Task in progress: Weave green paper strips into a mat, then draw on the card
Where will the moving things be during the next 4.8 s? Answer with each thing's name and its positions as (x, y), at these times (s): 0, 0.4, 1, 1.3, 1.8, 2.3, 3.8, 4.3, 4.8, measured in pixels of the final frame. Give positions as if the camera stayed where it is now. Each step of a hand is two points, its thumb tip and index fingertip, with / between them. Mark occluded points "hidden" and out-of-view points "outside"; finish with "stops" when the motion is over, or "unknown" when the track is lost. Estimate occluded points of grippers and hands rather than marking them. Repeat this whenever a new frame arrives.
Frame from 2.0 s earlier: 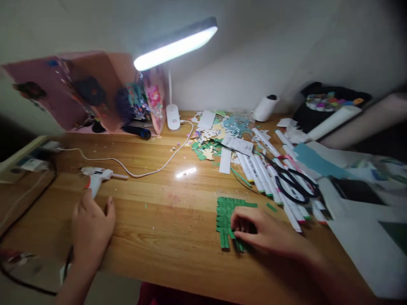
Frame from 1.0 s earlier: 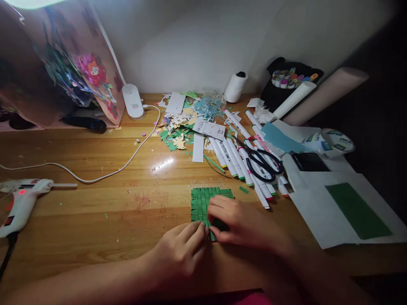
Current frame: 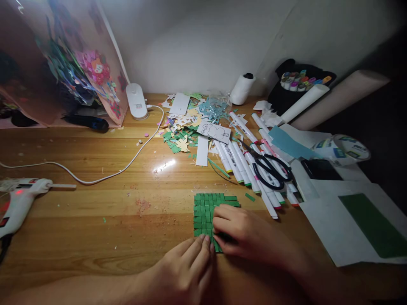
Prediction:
left hand: (207, 267)/(216, 252) (204, 271)/(215, 257) (207, 265)/(213, 258) (206, 264)/(215, 253) (210, 246)/(216, 240) (216, 236)/(215, 237) (215, 232)/(214, 236) (220, 243)/(218, 245) (226, 247)/(218, 251)
right hand: (216, 233)/(222, 240) (210, 235)/(208, 233) (208, 234)/(210, 239) (220, 239)/(221, 234) (224, 235)/(223, 232) (224, 221)/(223, 225) (221, 209)/(222, 215) (236, 232)/(232, 234) (239, 235)/(243, 232)

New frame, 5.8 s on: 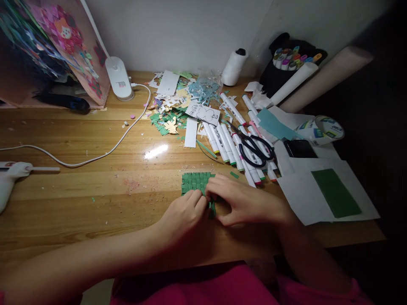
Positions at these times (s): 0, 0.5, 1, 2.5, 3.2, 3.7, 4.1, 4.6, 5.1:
left hand: (208, 206)/(204, 211) (208, 206)/(204, 211) (208, 206)/(205, 210) (207, 206)/(203, 213) (208, 207)/(205, 212) (207, 208)/(204, 212) (207, 205)/(204, 210) (208, 204)/(205, 210) (202, 235)/(213, 220)
right hand: (221, 210)/(217, 205) (222, 207)/(218, 205) (219, 205)/(217, 205) (218, 206)/(221, 210) (219, 208)/(221, 207) (215, 201)/(218, 204) (213, 193)/(215, 195) (213, 205)/(217, 209) (213, 207)/(217, 203)

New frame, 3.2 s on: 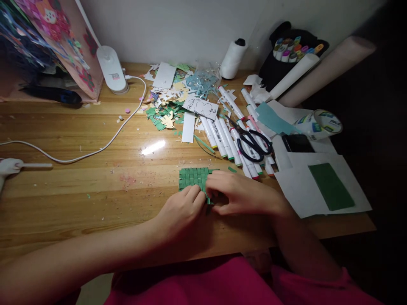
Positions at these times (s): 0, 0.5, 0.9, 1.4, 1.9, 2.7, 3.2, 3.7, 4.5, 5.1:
green woven paper mat: (196, 184) (196, 184) (196, 183) (196, 183) (197, 188) (194, 189) (191, 191) (191, 191) (200, 189) (200, 189)
green paper square: (326, 176) (326, 176) (326, 176) (326, 176) (326, 176) (326, 176) (326, 176) (326, 176) (328, 175) (348, 176)
green paper square: (336, 198) (336, 198) (336, 198) (336, 198) (336, 198) (336, 198) (336, 198) (336, 198) (336, 194) (337, 182)
left hand: (205, 202)/(202, 207) (204, 203)/(201, 207) (204, 200)/(201, 205) (205, 199)/(202, 205) (199, 229)/(210, 215) (200, 244)/(208, 218) (198, 240)/(207, 218) (191, 236)/(208, 216) (211, 234)/(222, 190) (207, 223)/(219, 186)
right hand: (216, 203)/(218, 202) (212, 196)/(215, 199) (210, 188)/(212, 190) (210, 200)/(214, 204) (210, 202)/(214, 198) (208, 202)/(212, 201) (203, 197)/(210, 197) (199, 197)/(207, 196) (336, 171)/(348, 166) (352, 171)/(355, 179)

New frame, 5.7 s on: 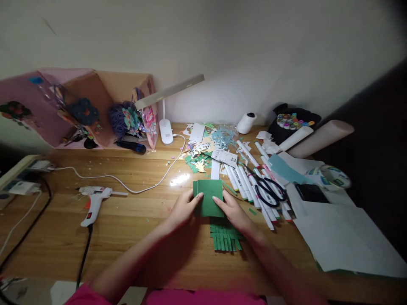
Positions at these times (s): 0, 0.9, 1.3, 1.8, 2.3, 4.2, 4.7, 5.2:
green paper square: (211, 197) (210, 197) (206, 191) (208, 194) (216, 202) (199, 204) (220, 163) (224, 162)
green paper square: (206, 198) (198, 195) (200, 191) (204, 194) (218, 211) (168, 175) (178, 177) (188, 180)
white card with drawing: (225, 157) (225, 157) (225, 157) (225, 157) (225, 157) (168, 172) (179, 181) (190, 191)
left hand: (205, 193)/(208, 193) (200, 194)/(203, 201) (200, 197)/(201, 201) (197, 195)/(198, 194) (209, 206)/(208, 203) (166, 172)/(169, 178) unknown
right hand: (212, 197)/(212, 196) (215, 199)/(225, 200) (214, 198)/(221, 200) (218, 197)/(216, 195) (220, 192)/(220, 189) (200, 203)/(209, 198) (221, 160)/(231, 163) (227, 160)/(232, 159)

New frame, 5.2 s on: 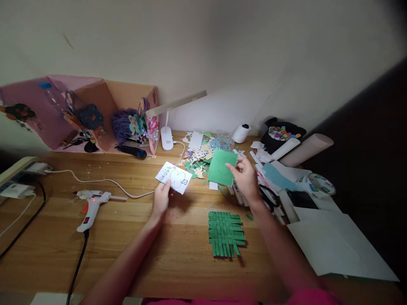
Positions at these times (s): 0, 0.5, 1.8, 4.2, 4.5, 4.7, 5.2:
green paper square: (188, 185) (196, 187) (202, 189) (206, 203) stops
white card with drawing: (189, 196) (198, 205) (203, 210) (196, 205) stops
white marker with green tip: hidden hidden hidden (259, 184) (259, 184) (259, 184) (249, 179)
right hand: (225, 166)/(229, 165) (207, 190)/(205, 188) (205, 192)/(214, 200) unknown

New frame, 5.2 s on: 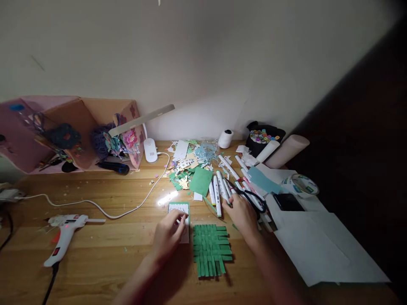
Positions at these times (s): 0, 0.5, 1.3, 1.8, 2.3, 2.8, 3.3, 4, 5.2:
green paper square: (201, 180) (201, 180) (201, 180) (201, 180) (201, 180) (201, 180) (201, 180) (168, 187) (223, 184)
white marker with green tip: (224, 191) (194, 209) (205, 218) (203, 240) (161, 275) (140, 280) (173, 261) (170, 201) (189, 220)
white and green marker cap: hidden (179, 203) (192, 231) (194, 213) (159, 243) (139, 250) (42, 276) (150, 211) (152, 209)
left hand: (184, 217)/(189, 221) (179, 214)/(176, 197) (197, 233)/(196, 235) (194, 231)/(191, 209) (163, 243)/(172, 263) (134, 246)/(155, 259) (85, 284)/(89, 261) (152, 211)/(153, 211) (177, 233)/(183, 220)
right hand: (225, 197)/(229, 204) (224, 202)/(226, 213) (202, 218)/(200, 223) (199, 240)/(208, 253) (180, 271)/(191, 287) (161, 284)/(160, 291) (181, 267)/(183, 271) (180, 192)/(178, 192) (188, 215)/(189, 211)

